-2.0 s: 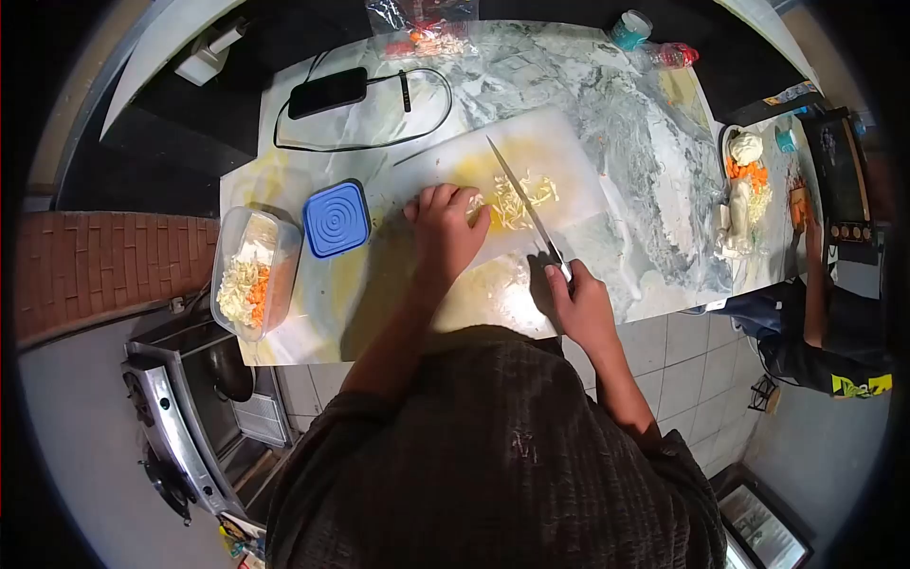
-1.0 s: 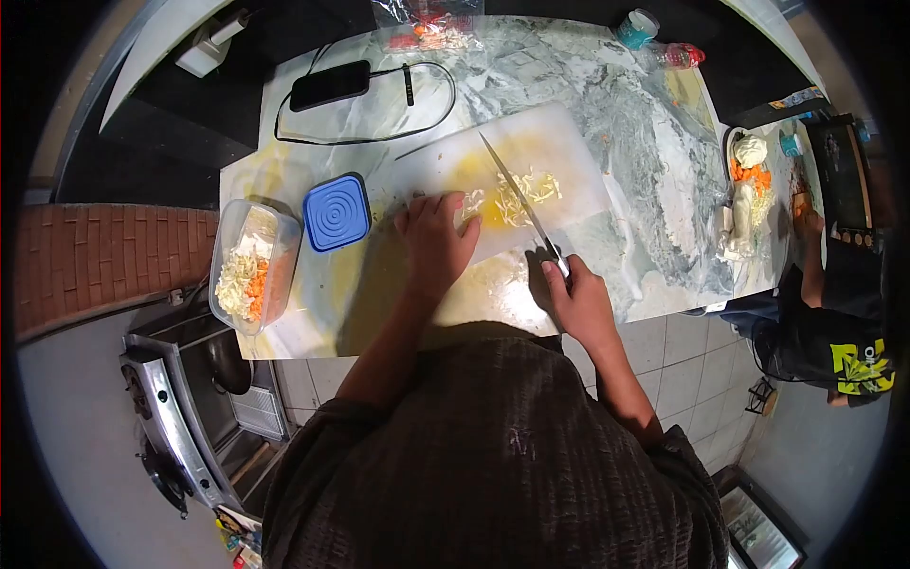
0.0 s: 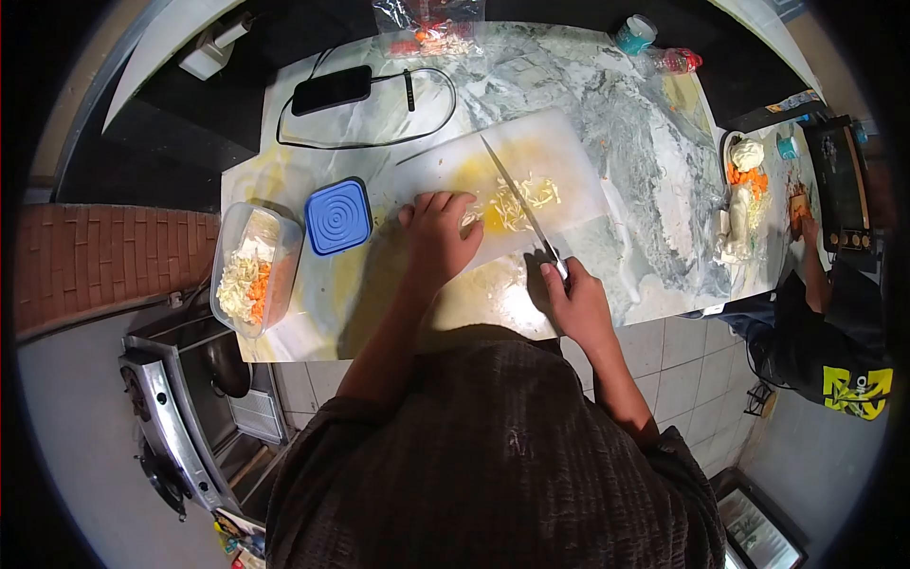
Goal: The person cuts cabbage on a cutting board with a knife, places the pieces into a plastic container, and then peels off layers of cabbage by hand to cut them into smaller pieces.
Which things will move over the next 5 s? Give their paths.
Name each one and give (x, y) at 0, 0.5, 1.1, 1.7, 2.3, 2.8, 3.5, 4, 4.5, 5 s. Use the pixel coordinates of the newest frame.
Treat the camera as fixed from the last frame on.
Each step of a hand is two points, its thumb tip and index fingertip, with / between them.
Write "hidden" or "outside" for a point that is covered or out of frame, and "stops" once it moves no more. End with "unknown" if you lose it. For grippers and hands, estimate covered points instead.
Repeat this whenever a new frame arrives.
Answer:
long kitchen knife: (526, 211) (504, 228) (492, 237) (499, 241) (511, 228) (514, 223) (493, 214) (418, 236) (409, 231) (434, 228)
handful of cabbage shreds: (471, 213) (467, 220) (467, 218) (465, 218) (472, 217) (476, 211) (412, 217) hidden hidden hidden
left hand: (474, 223)/(472, 207) (470, 230)/(458, 217) (463, 227)/(461, 225) (457, 225)/(455, 223) (476, 225)/(468, 216) (477, 216)/(470, 216) (429, 210)/(429, 212) (221, 255)/(221, 259) (218, 267)/(216, 268) (221, 255)/(221, 255)
right hand: (546, 268)/(563, 284) (530, 279)/(546, 292) (523, 281)/(535, 293) (529, 290)/(540, 301) (539, 280)/(550, 295) (544, 274)/(554, 291) (529, 268)/(541, 285) (466, 272)/(487, 282) (457, 273)/(477, 285) (478, 273)/(495, 289)

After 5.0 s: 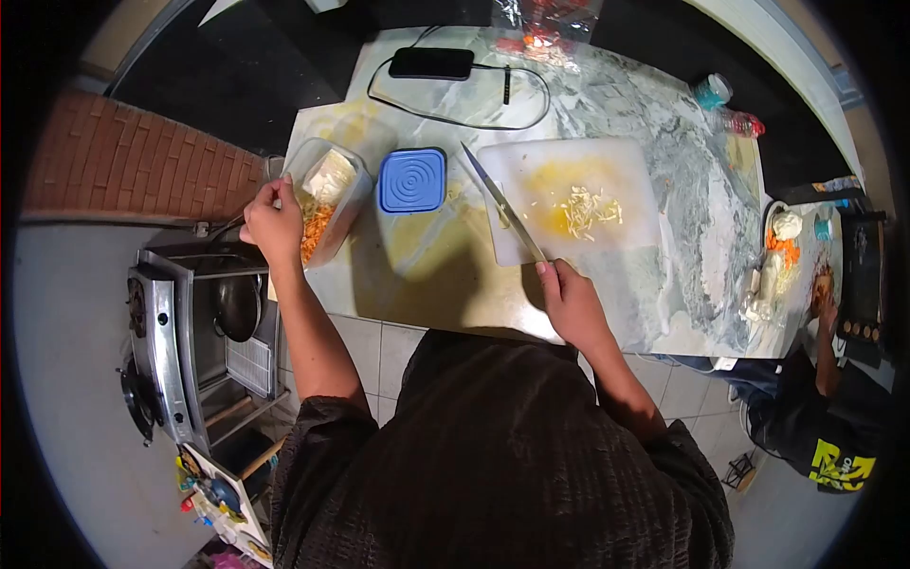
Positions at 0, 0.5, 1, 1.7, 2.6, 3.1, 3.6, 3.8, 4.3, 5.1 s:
long kitchen knife: (510, 213) (611, 232) (636, 244) (633, 232) (590, 232) (592, 231) (593, 230) (592, 231) (582, 232) (562, 241)
handful of cabbage shreds: hidden (580, 207) (585, 204) (582, 208) (553, 210) (563, 212) (567, 215) (559, 216) (556, 216) (550, 217)
left hand: (286, 182)/(284, 184) (534, 184)/(533, 168) (582, 209)/(582, 194) (569, 214)/(579, 204) (540, 226)/(539, 200) (562, 230)/(560, 203) (559, 222)/(558, 215) (551, 221)/(549, 215) (550, 230)/(551, 210) (541, 224)/(541, 218)
right hand: (542, 265)/(551, 285) (619, 290)/(612, 311) (639, 302)/(629, 323) (641, 289)/(634, 312) (611, 284)/(609, 303) (611, 285)/(610, 305) (611, 287)/(609, 308) (609, 288)/(608, 310) (600, 289)/(598, 307) (580, 292)/(584, 309)

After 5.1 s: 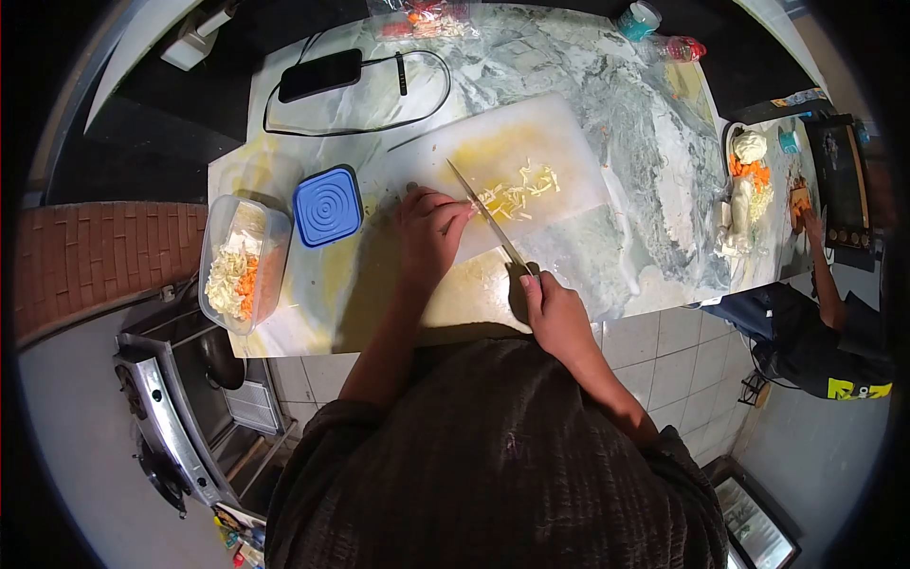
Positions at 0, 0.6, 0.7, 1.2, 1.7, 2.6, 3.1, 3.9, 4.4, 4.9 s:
long kitchen knife: (495, 228) (489, 218) (493, 222) (496, 223) (496, 224) (334, 230) (302, 234) (521, 175) (579, 188) (613, 205)
handful of cabbage shreds: (475, 206) (473, 206) (473, 206) (471, 206) (473, 209) (229, 273) hidden hidden hidden hidden
left hand: (469, 215)/(466, 209) (469, 215)/(467, 212) (467, 215)/(465, 212) (467, 212)/(463, 204) (468, 215)/(465, 209) (235, 256)/(233, 253) (217, 275)/(213, 266) (454, 213)/(451, 184) (534, 216)/(540, 165) (559, 200)/(555, 166)
right hand: (526, 279)/(537, 294) (517, 267)/(526, 272) (521, 270)/(530, 274) (525, 270)/(534, 278) (526, 272)/(538, 284) (387, 267)/(418, 269) (354, 267)/(387, 266) (549, 237)/(560, 260) (596, 252)/(598, 279) (622, 261)/(619, 288)

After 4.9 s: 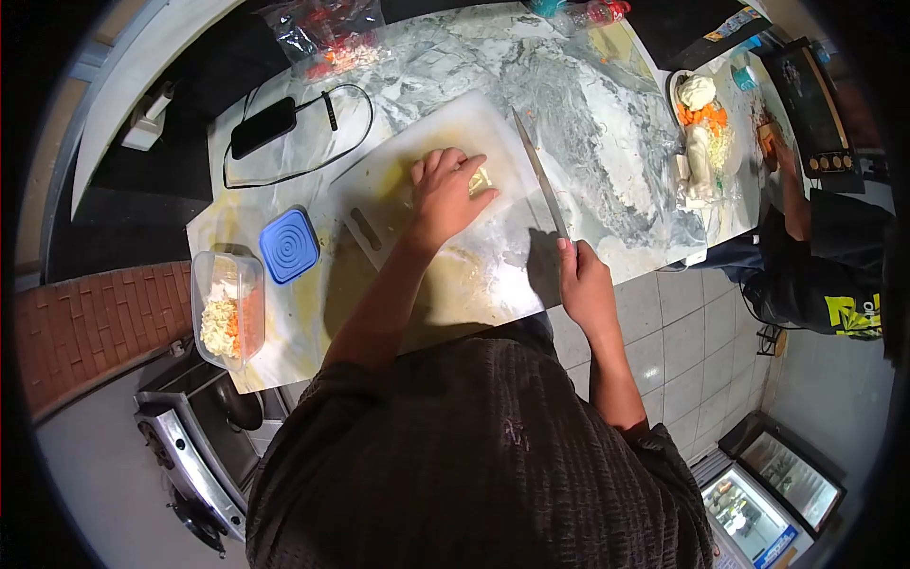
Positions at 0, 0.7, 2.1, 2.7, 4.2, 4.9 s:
long kitchen knife: (545, 185) (527, 162) (473, 215) (473, 198) (460, 228) (445, 224)
small pile of shredded cabbage: (478, 182) (446, 218) (422, 211) (414, 208) (431, 215) (430, 215)
left hand: (492, 193)/(482, 161) (436, 212)/(435, 202) (401, 239)/(394, 215) (429, 220)/(406, 200) (419, 225)/(416, 218) (415, 221)/(414, 226)
right hand: (563, 239)/(570, 267) (568, 214)/(579, 235) (508, 249)/(520, 262) (508, 238)/(522, 252) (497, 260)/(510, 267) (482, 264)/(501, 271)

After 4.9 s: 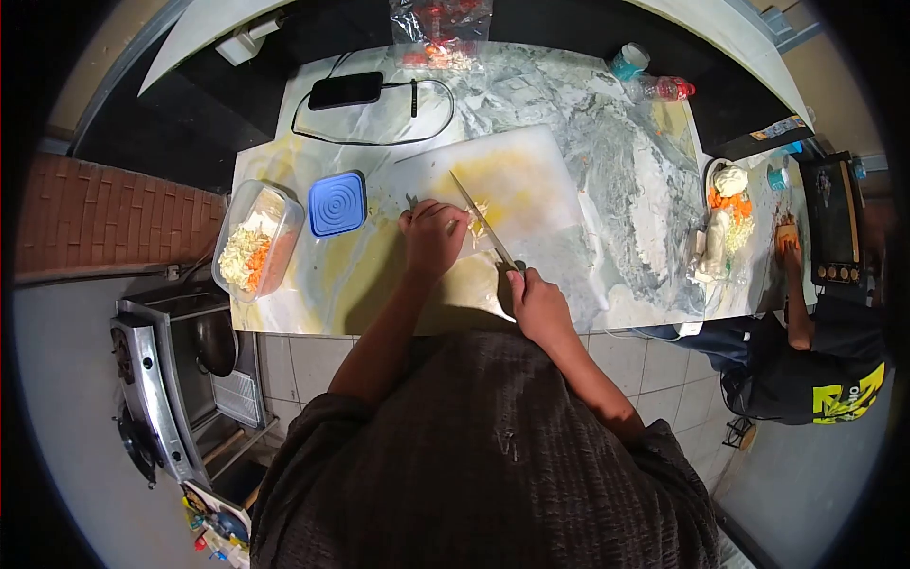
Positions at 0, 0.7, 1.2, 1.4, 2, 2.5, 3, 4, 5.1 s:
long kitchen knife: (489, 230) (492, 237) (493, 217) (497, 214) (528, 211) (525, 201) (413, 208) (368, 207) (527, 216)
pinch of cabbage shreds: hidden hidden hidden hidden (487, 199) (468, 181) (285, 199) hidden hidden
left hand: (463, 220)/(461, 224) (462, 219)/(462, 222) (463, 222)/(461, 218) (465, 223)/(462, 213) (490, 210)/(490, 197) (470, 191)/(469, 181) (290, 204)/(290, 197) (229, 236)/(227, 227) (473, 234)/(451, 208)
right hand: (512, 274)/(525, 287) (511, 280)/(527, 288) (512, 262)/(525, 267) (518, 260)/(531, 273) (544, 258)/(553, 272) (541, 250)/(551, 264) (442, 248)/(463, 261) (396, 252)/(420, 268) (550, 257)/(557, 270)

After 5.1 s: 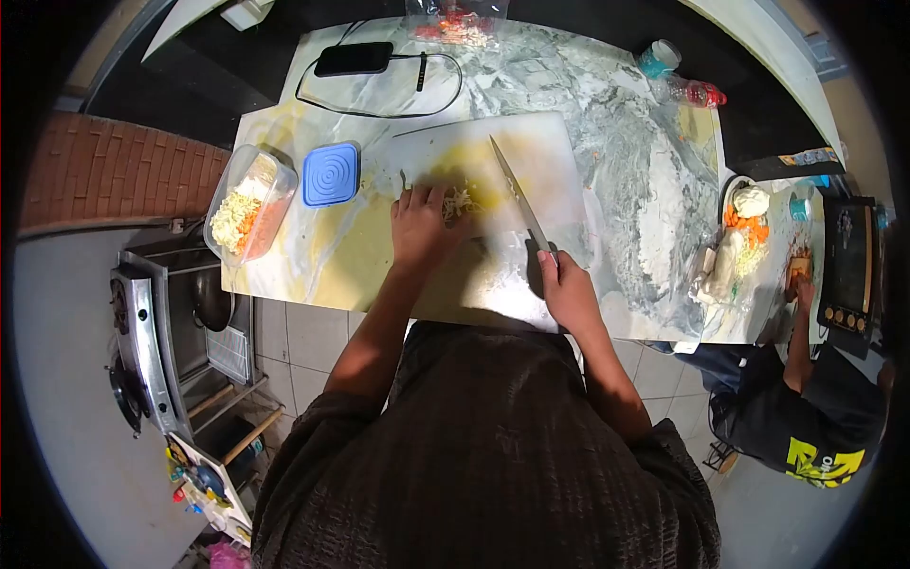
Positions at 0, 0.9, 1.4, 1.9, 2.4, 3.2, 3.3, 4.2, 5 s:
long kitchen knife: (525, 206) (510, 207) (504, 210) (502, 210) (495, 217) (507, 216) (504, 216) (476, 218) (480, 208)
left hand: (466, 219)/(445, 189) (465, 220)/(432, 203) (453, 216)/(443, 199) (453, 225)/(436, 199) (446, 219)/(443, 194) (448, 225)/(446, 191) (439, 217)/(443, 186) (451, 210)/(451, 206) (448, 205)/(450, 196)
right hand: (543, 253)/(549, 268) (537, 247)/(544, 258) (532, 254)/(539, 260) (524, 249)/(533, 254) (526, 259)/(536, 260) (532, 257)/(543, 268) (528, 259)/(538, 270) (494, 266)/(508, 274) (498, 255)/(512, 270)

